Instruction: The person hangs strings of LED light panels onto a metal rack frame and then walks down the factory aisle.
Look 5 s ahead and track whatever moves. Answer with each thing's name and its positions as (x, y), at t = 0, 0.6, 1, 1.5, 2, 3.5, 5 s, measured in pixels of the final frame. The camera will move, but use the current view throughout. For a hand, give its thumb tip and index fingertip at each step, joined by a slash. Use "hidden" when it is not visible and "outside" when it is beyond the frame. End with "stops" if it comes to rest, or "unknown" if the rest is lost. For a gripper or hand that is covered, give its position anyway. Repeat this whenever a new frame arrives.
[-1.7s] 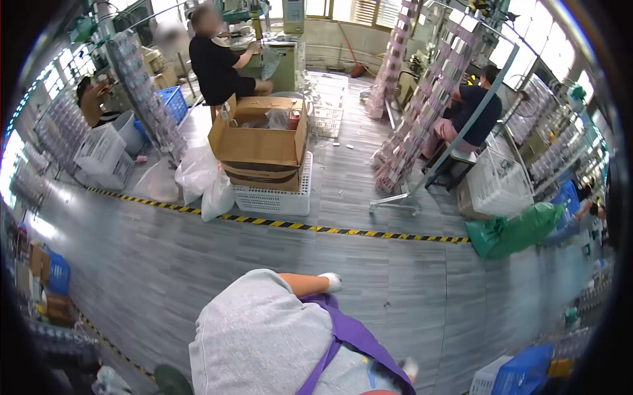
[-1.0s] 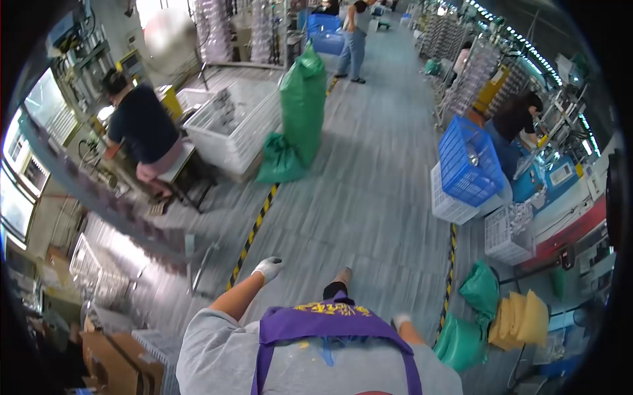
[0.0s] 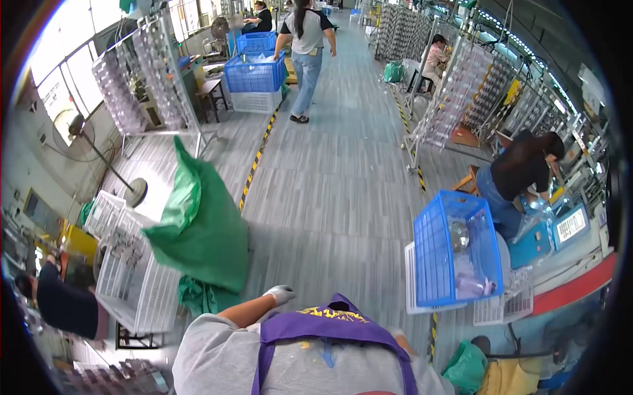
left hand: (295, 294)/(292, 292) (304, 162)/(305, 166) (330, 95)/(329, 97) (325, 78)/(324, 78) (337, 51)/(338, 53) (338, 32)/(337, 34) (344, 18)/(343, 19)
right hand: (383, 335)/(388, 336) (372, 132)/(374, 138) (381, 138)/(384, 144) (365, 75)/(367, 78) (370, 71)/(372, 75) (359, 34)/(360, 34) (359, 28)/(359, 28)

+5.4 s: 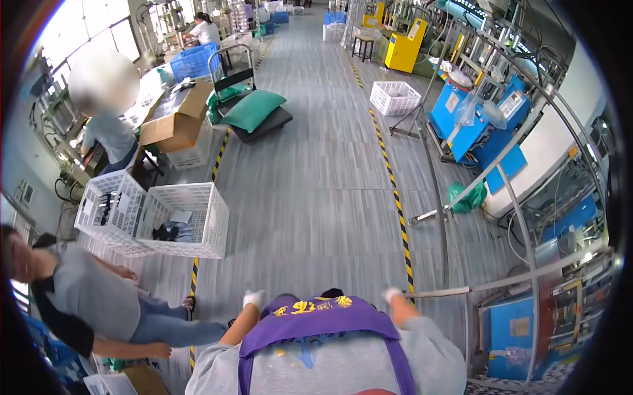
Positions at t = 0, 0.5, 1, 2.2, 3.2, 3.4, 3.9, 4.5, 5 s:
left hand: (266, 291)/(255, 292) (271, 164)/(267, 166) (289, 96)/(286, 101) (284, 50)/(282, 51) (281, 31)/(281, 33) (279, 31)/(279, 32) (278, 22)/(277, 24) (282, 22)/(281, 24) (282, 18)/(281, 20)
right hand: (379, 296)/(382, 296) (349, 178)/(353, 184) (352, 116)/(356, 120) (310, 36)/(312, 38) (303, 28)/(304, 30) (300, 29)/(302, 30) (305, 27)/(306, 29) (300, 17)/(301, 18) (298, 28)/(300, 29)

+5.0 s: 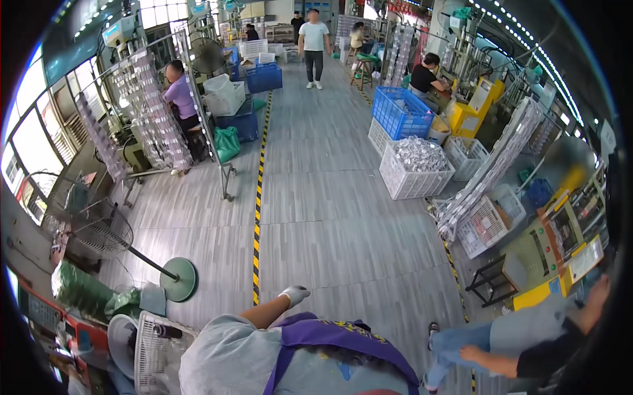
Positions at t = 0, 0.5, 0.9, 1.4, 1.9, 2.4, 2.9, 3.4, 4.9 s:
left hand: (310, 292)/(307, 291) (303, 303)/(302, 302) (305, 312)/(304, 309) (309, 327)/(309, 323) (318, 353)/(321, 350) outside outside unknown
right hand: (397, 365)/(403, 364) (375, 368)/(372, 370) outside outside outside outside outside outside unknown

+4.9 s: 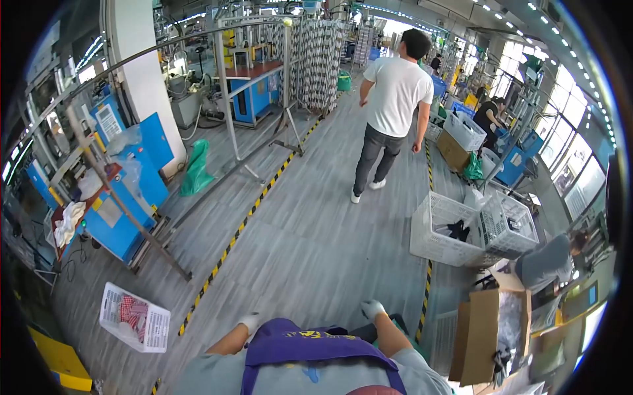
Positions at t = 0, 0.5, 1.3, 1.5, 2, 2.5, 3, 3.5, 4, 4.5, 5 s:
left hand: (263, 315)/(262, 317) (327, 186)/(322, 190) (349, 126)/(346, 130) (368, 106)/(366, 109) (376, 94)/(375, 97) (387, 79)/(386, 82) (388, 78)/(388, 79) (395, 71)/(394, 73) (398, 69)/(398, 71) (400, 65)/(399, 66) (403, 65)/(402, 66)
right hand: (363, 307)/(365, 305) (389, 256)/(390, 261) (393, 130)/(393, 134) (403, 137)/(404, 142) (407, 104)/(408, 107) (408, 102)/(408, 103) (410, 85)/(411, 88) (413, 84)/(414, 85) (415, 77)/(416, 79) (415, 75)/(416, 77) (415, 61)/(416, 61)

